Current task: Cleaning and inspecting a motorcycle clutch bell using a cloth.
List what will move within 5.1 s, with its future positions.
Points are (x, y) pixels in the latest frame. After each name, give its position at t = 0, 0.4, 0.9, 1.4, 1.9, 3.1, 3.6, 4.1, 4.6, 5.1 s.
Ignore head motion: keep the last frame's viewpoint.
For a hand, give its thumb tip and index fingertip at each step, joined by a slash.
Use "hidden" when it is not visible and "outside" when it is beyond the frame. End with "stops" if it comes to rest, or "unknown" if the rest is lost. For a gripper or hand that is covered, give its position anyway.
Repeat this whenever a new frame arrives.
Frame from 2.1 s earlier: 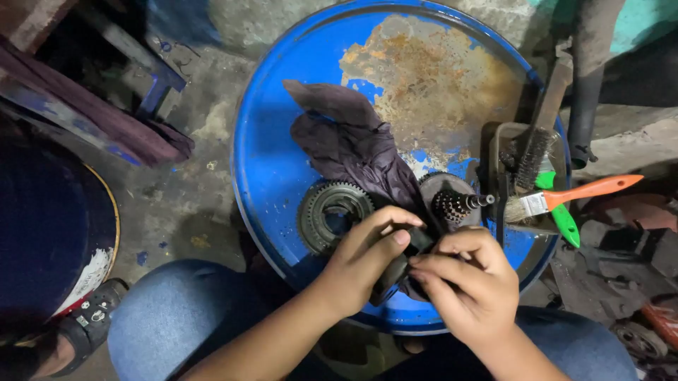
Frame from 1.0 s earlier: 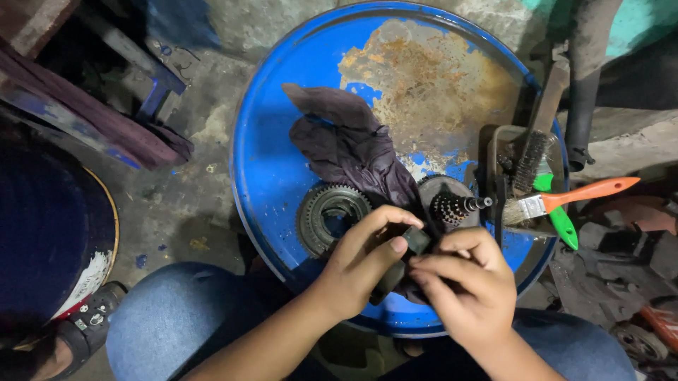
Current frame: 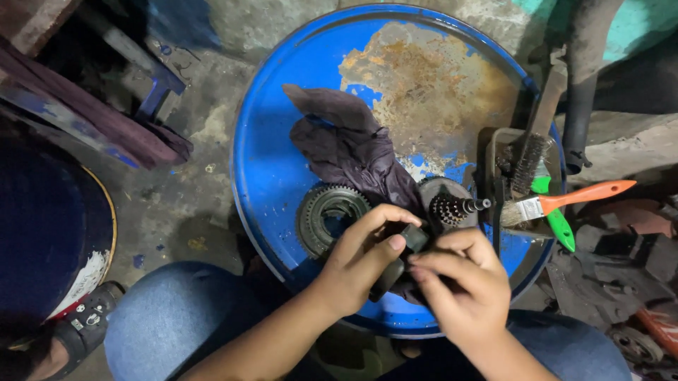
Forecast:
left hand: (404, 236)/(418, 225) (404, 240)/(419, 223) (404, 249)/(418, 227) (403, 255)/(418, 229) (403, 264)/(421, 233) (410, 279)/(420, 240) stops
right hand: (417, 266)/(416, 258) (426, 252)/(426, 245) (432, 254)/(431, 245) (432, 259)/(431, 251) (439, 248)/(435, 243) (422, 272)/(424, 263) (423, 273)/(425, 266) (425, 274)/(425, 265) (424, 277)/(423, 270) (430, 260)/(427, 256)

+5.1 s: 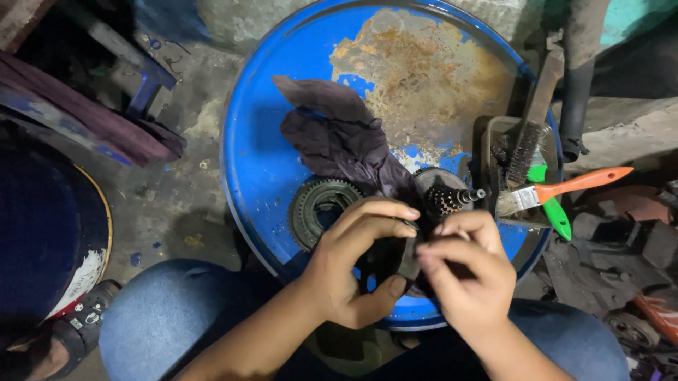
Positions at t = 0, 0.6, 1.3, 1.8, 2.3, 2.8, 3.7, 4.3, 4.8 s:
left hand: (401, 275)/(410, 233) (397, 285)/(412, 240) (364, 257)/(398, 224) (371, 249)/(403, 226) (371, 235)/(401, 221) (377, 227)/(403, 219) (374, 222)/(398, 218) (377, 220)/(404, 218) (378, 220)/(405, 216)
right hand: (425, 253)/(422, 250) (430, 251)/(426, 244) (435, 238)/(433, 233) (429, 250)/(429, 245) (415, 258)/(418, 252) (428, 241)/(430, 236) (407, 258)/(409, 252) (424, 242)/(428, 237) (408, 258)/(410, 253)

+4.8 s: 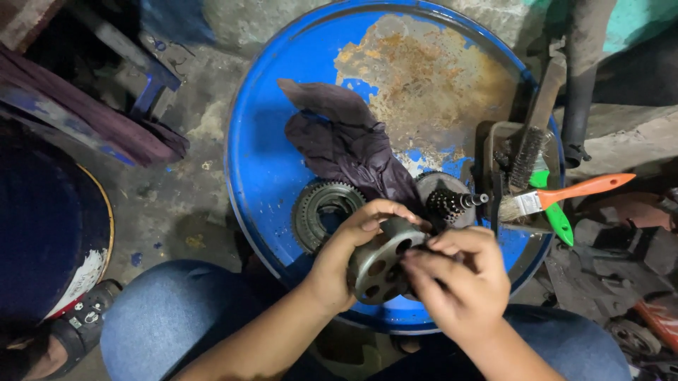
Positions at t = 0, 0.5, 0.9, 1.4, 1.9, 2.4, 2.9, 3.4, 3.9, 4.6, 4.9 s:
right hand: (410, 261)/(412, 257) (415, 255)/(419, 245) (424, 248)/(428, 242) (431, 245)/(432, 240) (418, 257)/(421, 250) (414, 259)/(417, 251) (428, 249)/(431, 243) (413, 262)/(415, 254) (431, 244)/(434, 241) (425, 245)/(426, 242) (419, 243)/(421, 240)

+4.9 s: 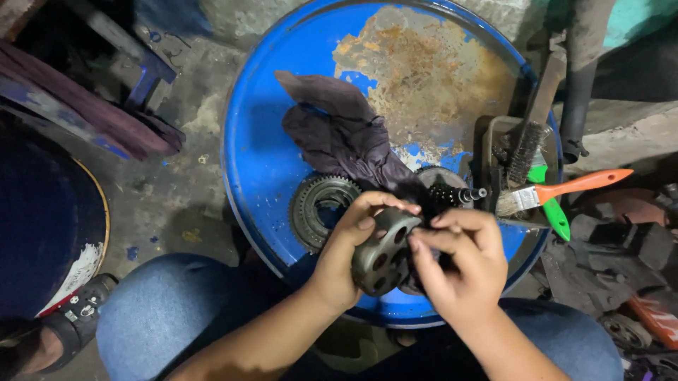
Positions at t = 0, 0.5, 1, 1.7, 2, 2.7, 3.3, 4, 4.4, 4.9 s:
metal clutch bell with round holes: (386, 252) (387, 254) (384, 252) (383, 251) (384, 250) (383, 247) (380, 241) (366, 232) (361, 218) (356, 213)
small gray-purple scrap of abrasive cloth: hidden hidden hidden hidden hidden hidden hidden (433, 236) (446, 229) (410, 236)
left hand: (374, 219)/(397, 210) (378, 217)/(403, 212) (375, 212)/(398, 209) (374, 213)/(396, 208) (377, 213)/(398, 211) (371, 213)/(393, 207) (354, 220)/(374, 199) (329, 208)/(366, 188) (305, 182)/(363, 171) (275, 182)/(358, 163)
right hand: (418, 238)/(420, 235) (402, 256)/(407, 259) (396, 267)/(395, 260) (394, 264)/(393, 257) (384, 275)/(383, 266) (377, 273)/(381, 268) (386, 260)/(391, 261) (449, 233)/(449, 227) (439, 225)/(447, 227) (407, 242)/(407, 233)

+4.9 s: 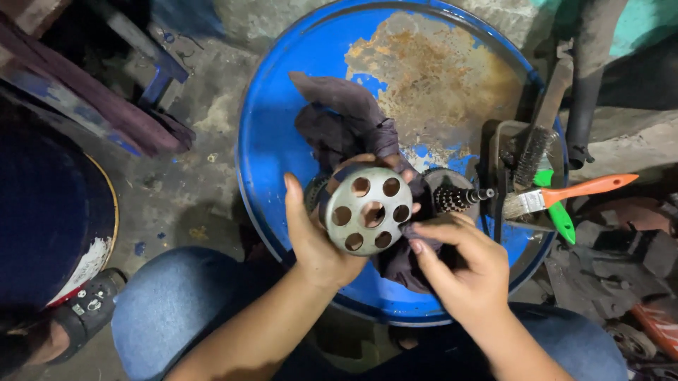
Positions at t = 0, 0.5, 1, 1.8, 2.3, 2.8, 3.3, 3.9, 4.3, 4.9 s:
metal clutch bell with round holes: (367, 210) (377, 216) (379, 217) (388, 223) stops
small gray-purple scrap of abrasive cloth: (417, 234) (426, 239) (421, 254) (426, 255) (424, 257) (425, 256) (441, 239) (437, 243) (430, 248) (427, 250)
left hand: (289, 177)/(369, 161) (319, 187)/(383, 175) (329, 183)/(384, 178) (350, 192)/(396, 182) (364, 190)/(406, 183) (368, 191)/(409, 184) (370, 194)/(410, 187) (374, 193)/(415, 188) (371, 194)/(412, 188) (366, 194)/(404, 182)
right hand: (415, 240)/(415, 231) (418, 236)/(419, 240) (407, 248)/(412, 255) (415, 243)/(418, 254) (410, 246)/(417, 256) (409, 247)/(414, 252) (432, 230)/(432, 233) (428, 237)/(433, 240) (419, 245)/(426, 244) (415, 243)/(420, 245)

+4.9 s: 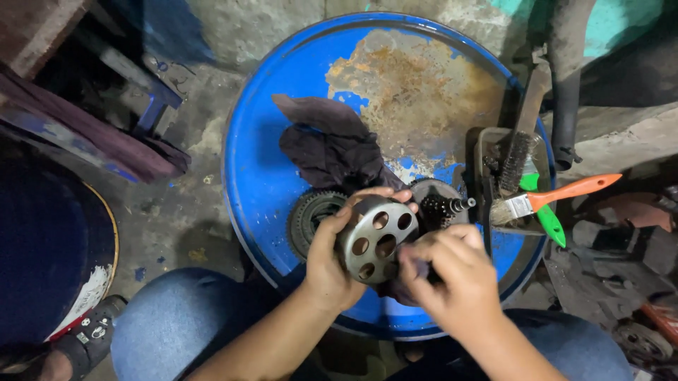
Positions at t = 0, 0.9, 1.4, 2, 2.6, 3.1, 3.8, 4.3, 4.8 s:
metal clutch bell with round holes: (377, 239) (388, 252) (389, 253) (389, 252) (379, 248) (374, 245) (375, 248) (370, 244) (360, 230)
small gray-purple scrap of abrasive cloth: (413, 264) (415, 269) (419, 267) hidden hidden hidden hidden (398, 282) (379, 259)
left hand: (348, 211)/(386, 196) (371, 233)/(405, 213) (371, 232)/(406, 215) (372, 229)/(407, 214) (363, 226)/(390, 204) (346, 234)/(380, 204) (346, 235)/(379, 206) (346, 229)/(377, 202) (334, 212)/(363, 191)
right hand: (401, 256)/(407, 258) (400, 261)/(402, 261) (406, 258)/(407, 258) (396, 269)/(401, 269) (383, 280)/(387, 281) (380, 284)/(385, 286) (389, 269)/(395, 274) (381, 277)/(385, 272) (419, 274)/(376, 262)

